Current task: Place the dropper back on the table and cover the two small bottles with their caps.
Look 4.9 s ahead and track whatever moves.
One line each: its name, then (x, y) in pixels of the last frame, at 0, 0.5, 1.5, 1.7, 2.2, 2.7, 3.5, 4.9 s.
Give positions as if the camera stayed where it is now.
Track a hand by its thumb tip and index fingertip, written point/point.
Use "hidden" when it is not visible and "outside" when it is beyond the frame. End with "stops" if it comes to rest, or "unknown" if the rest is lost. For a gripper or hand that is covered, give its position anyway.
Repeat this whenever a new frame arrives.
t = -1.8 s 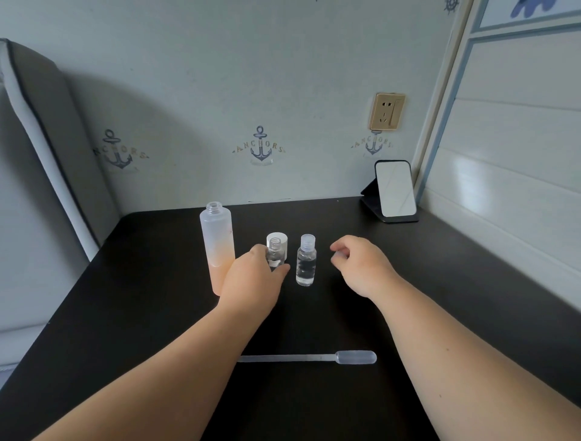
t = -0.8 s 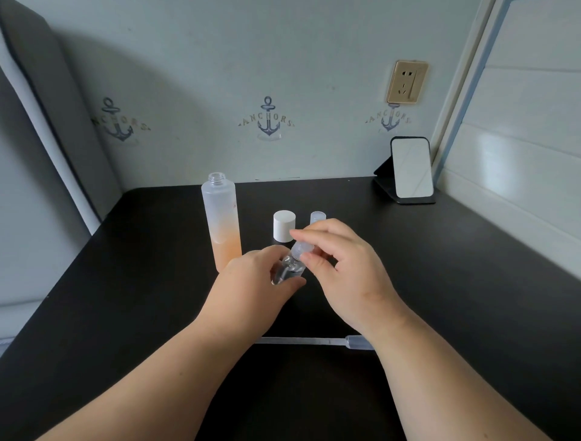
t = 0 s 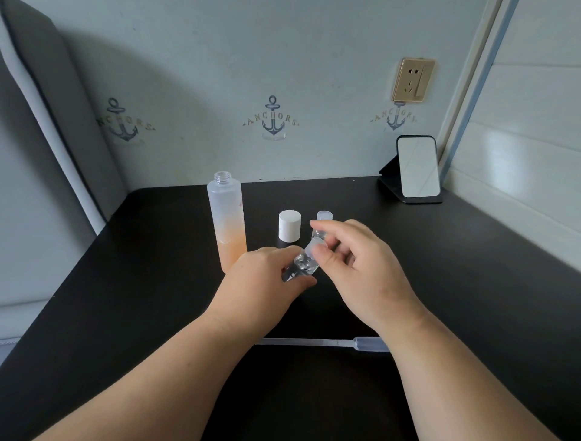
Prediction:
small clear bottle: (300, 266) (303, 265) (292, 258) (294, 254) (294, 248) (294, 252) (294, 252) hidden
small translucent bottle cap: (315, 248) (318, 248) (293, 235) (295, 230) (295, 224) (296, 225) (296, 225) hidden
clear plastic dropper: (320, 343) (320, 343) (320, 343) (320, 343) (320, 343) (301, 346) (339, 271) hidden
left hand: (313, 275)/(305, 270) (314, 276)/(307, 270) (304, 260)/(280, 253) (305, 254)/(280, 246) (307, 259)/(273, 243) (235, 298)/(241, 305) (264, 289)/(277, 299) outside
right hand: (314, 246)/(309, 225) (314, 248)/(315, 245) (345, 236)/(340, 227) (344, 242)/(342, 234) (336, 266)/(333, 257) (326, 353)/(335, 353) (359, 286)/(347, 293) unknown

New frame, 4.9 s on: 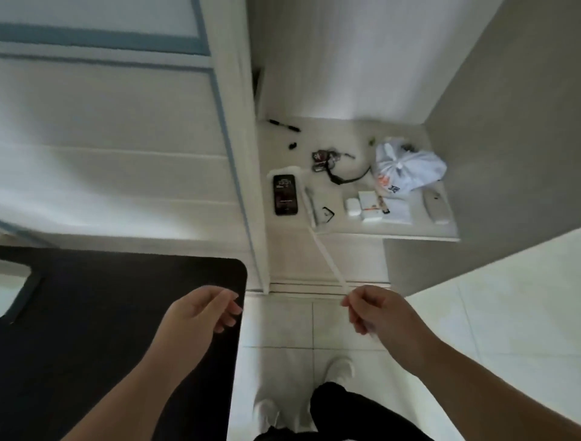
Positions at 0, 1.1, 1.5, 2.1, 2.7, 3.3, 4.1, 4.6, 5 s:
clear plastic dropper: (340, 277) outside outside outside outside outside outside outside outside
left hand: (224, 297)/(238, 300) outside outside outside outside outside outside outside outside
right hand: (350, 299)/(343, 310) outside outside outside outside outside outside outside (577, 94)/(571, 97)

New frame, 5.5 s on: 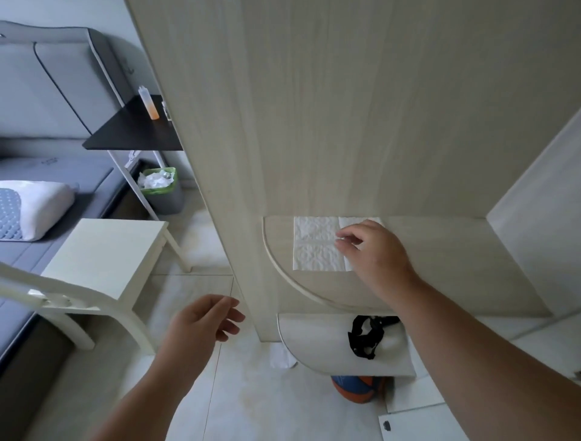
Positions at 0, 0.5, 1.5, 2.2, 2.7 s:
clear plastic dropper: (336, 239) (321, 245) hidden hidden hidden
left hand: (224, 304)/(237, 307) (117, 343)/(129, 341) (50, 242)/(59, 242) (104, 159)/(111, 162) (118, 130)/(124, 133)
right hand: (338, 242)/(337, 237) (225, 320)/(217, 325) (136, 229)/(130, 233) (163, 161)/(158, 162) (175, 130)/(171, 130)

